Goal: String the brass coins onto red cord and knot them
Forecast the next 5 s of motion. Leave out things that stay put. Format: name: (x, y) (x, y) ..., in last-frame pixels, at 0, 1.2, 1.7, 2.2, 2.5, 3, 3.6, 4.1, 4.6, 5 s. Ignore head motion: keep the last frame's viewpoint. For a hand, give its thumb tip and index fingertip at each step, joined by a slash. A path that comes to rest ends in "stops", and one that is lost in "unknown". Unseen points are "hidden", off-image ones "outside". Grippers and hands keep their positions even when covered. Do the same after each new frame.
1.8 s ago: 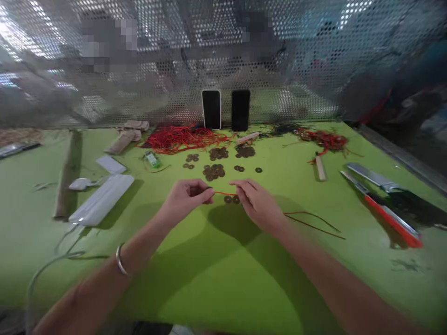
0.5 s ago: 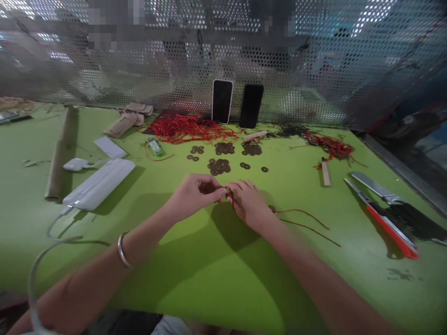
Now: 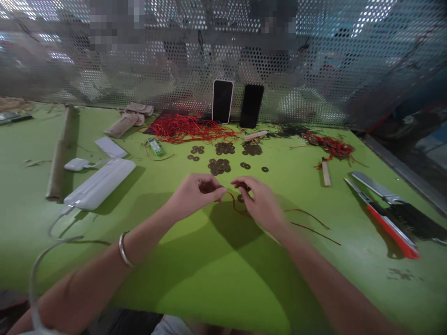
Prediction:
red cord with strung coins: (232, 198) (236, 197) (237, 189) (244, 224) (240, 211) (240, 212) (246, 215) stops
brass coin: hidden hidden hidden hidden (263, 195) (260, 190) (253, 196) (252, 199) (250, 198) (243, 203)
left hand: (227, 194)/(223, 197) (226, 188)/(221, 191) (214, 178)/(210, 180) (242, 226)/(241, 228) (235, 207)/(234, 209) (235, 209)/(236, 209) (239, 216)/(238, 216) (238, 213)/(237, 214) (236, 205)/(234, 206) (237, 205)/(237, 207)
right hand: (242, 187)/(232, 185) (240, 213)/(245, 222) (361, 163)/(358, 185) (242, 207)/(242, 212) (254, 201)/(247, 192) (253, 197)/(251, 176) (244, 202)/(246, 189) (245, 203)/(242, 197) (241, 205)/(240, 189) (238, 209)/(231, 192)

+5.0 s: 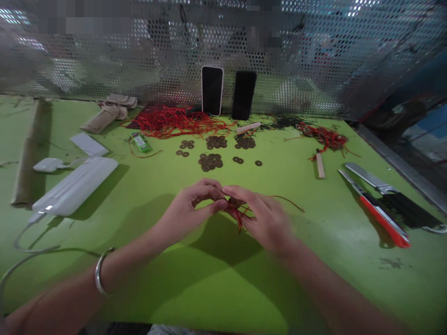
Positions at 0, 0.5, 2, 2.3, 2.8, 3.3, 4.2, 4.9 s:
brass coin: (234, 202) (230, 198) (227, 196) (227, 196) (227, 196) (227, 197) (232, 188) (228, 193)
left hand: (227, 205)/(228, 206) (226, 203)/(225, 203) (222, 200)/(222, 199) stops
right hand: (230, 208)/(221, 191) (226, 213)/(220, 188) (229, 203)/(231, 202) (247, 187)/(243, 180) (339, 145)/(348, 141) (293, 161)/(298, 148) (235, 195)/(234, 198) (230, 201)/(229, 204)

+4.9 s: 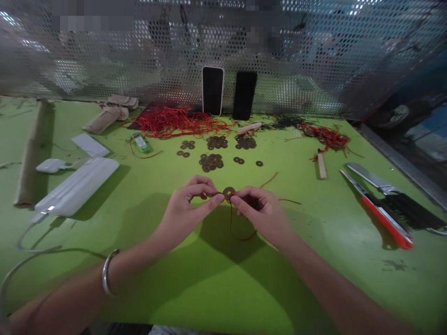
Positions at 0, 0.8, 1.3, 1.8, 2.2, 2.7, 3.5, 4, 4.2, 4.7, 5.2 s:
red cord with strung coins: (231, 209) (233, 210) (233, 210) (230, 210) (229, 210) (231, 208) (231, 202) (236, 202) (236, 203) (239, 208) (241, 209)
brass coin: (228, 194) (230, 202) (231, 201) (230, 196) (230, 198) (231, 200) (234, 197) (243, 198) (240, 199) (231, 201) (230, 202)
right hand: (230, 201)/(230, 204) (244, 193)/(240, 190) (236, 201)/(235, 203) (231, 204)/(234, 206) (229, 210)/(231, 214) (230, 213)/(226, 198) (240, 202)/(248, 192) (251, 186)/(255, 180) (245, 189)/(247, 182) (232, 203)/(239, 195) (232, 202)/(238, 197)

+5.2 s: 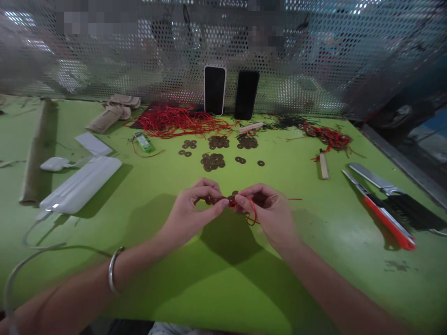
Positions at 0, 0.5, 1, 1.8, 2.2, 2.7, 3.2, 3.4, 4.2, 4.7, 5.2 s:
red cord with strung coins: (243, 207) (236, 199) (240, 208) (240, 210) (242, 202) (240, 199) (240, 201) (240, 202) (238, 206) (239, 203) (237, 212)
brass coin: (232, 201) (219, 185) (228, 198) (227, 210) (228, 190) (228, 187) (229, 187) (229, 187) (226, 189) (229, 190) hidden
left hand: (227, 203)/(225, 204) (214, 188)/(213, 190) (220, 201)/(219, 203) (222, 209)/(218, 211) (224, 189)/(222, 191) (223, 187)/(221, 191) (222, 188)/(222, 189) (224, 187)/(223, 189) (222, 188)/(218, 193) (223, 191)/(221, 193) (225, 197)/(226, 196)
right hand: (234, 201)/(240, 196) (260, 199)/(264, 194) (247, 216)/(230, 181) (321, 152)/(314, 154) (245, 186)/(237, 183) (247, 188)/(240, 185) (250, 185)/(245, 183) (249, 186)/(243, 184) (241, 195)/(236, 194) (242, 192)/(231, 182) (235, 195)/(230, 193)

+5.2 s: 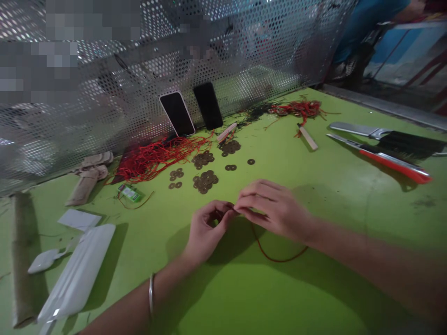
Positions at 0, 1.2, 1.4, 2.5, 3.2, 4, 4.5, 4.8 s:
red cord with strung coins: (251, 226) (250, 214) (251, 214) (251, 214) (251, 212) (251, 212) (252, 213) (249, 214)
left hand: (233, 216)/(234, 214) (230, 208)/(228, 213) (230, 209)/(228, 214) (227, 208)/(231, 209) (227, 210)/(231, 209) (234, 214)/(235, 215) (232, 214)/(235, 209) (237, 223)/(239, 205)
right hand: (242, 211)/(236, 211) (316, 130)/(323, 110) (258, 185)/(243, 168) (241, 215)/(235, 206) (242, 216)/(234, 205) (248, 213)/(245, 210) (249, 212)/(250, 215) (250, 214)/(250, 217)

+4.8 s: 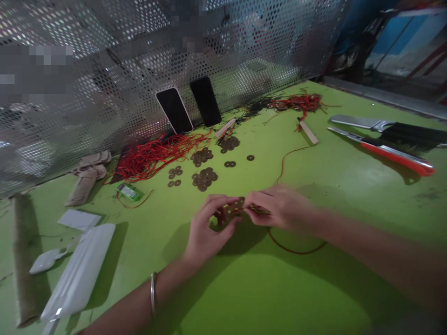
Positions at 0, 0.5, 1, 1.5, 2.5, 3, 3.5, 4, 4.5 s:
red cord with strung coins: (248, 210) (246, 213) (246, 213) (240, 221) (240, 223) (240, 222) (240, 221) (242, 199) (269, 155)
brass coin: (237, 208) (235, 213) (236, 213) (228, 219) (232, 223) (231, 223) (231, 220) (235, 198) (257, 154)
left hand: (236, 220)/(238, 201) (238, 221)/(240, 208) (237, 221)/(239, 206) (211, 174)/(214, 166) (185, 132)/(173, 122) (186, 132)/(174, 121) (184, 132)/(174, 122) (189, 129)/(188, 128) (263, 168)/(262, 148)
right hand: (249, 210)/(250, 213) (248, 215)/(247, 216) (249, 214)/(247, 216) (243, 218)/(244, 222) (244, 227)/(246, 227) (244, 228)/(245, 228) (245, 223)/(245, 224) (250, 206)/(247, 202) (270, 160)/(269, 158)

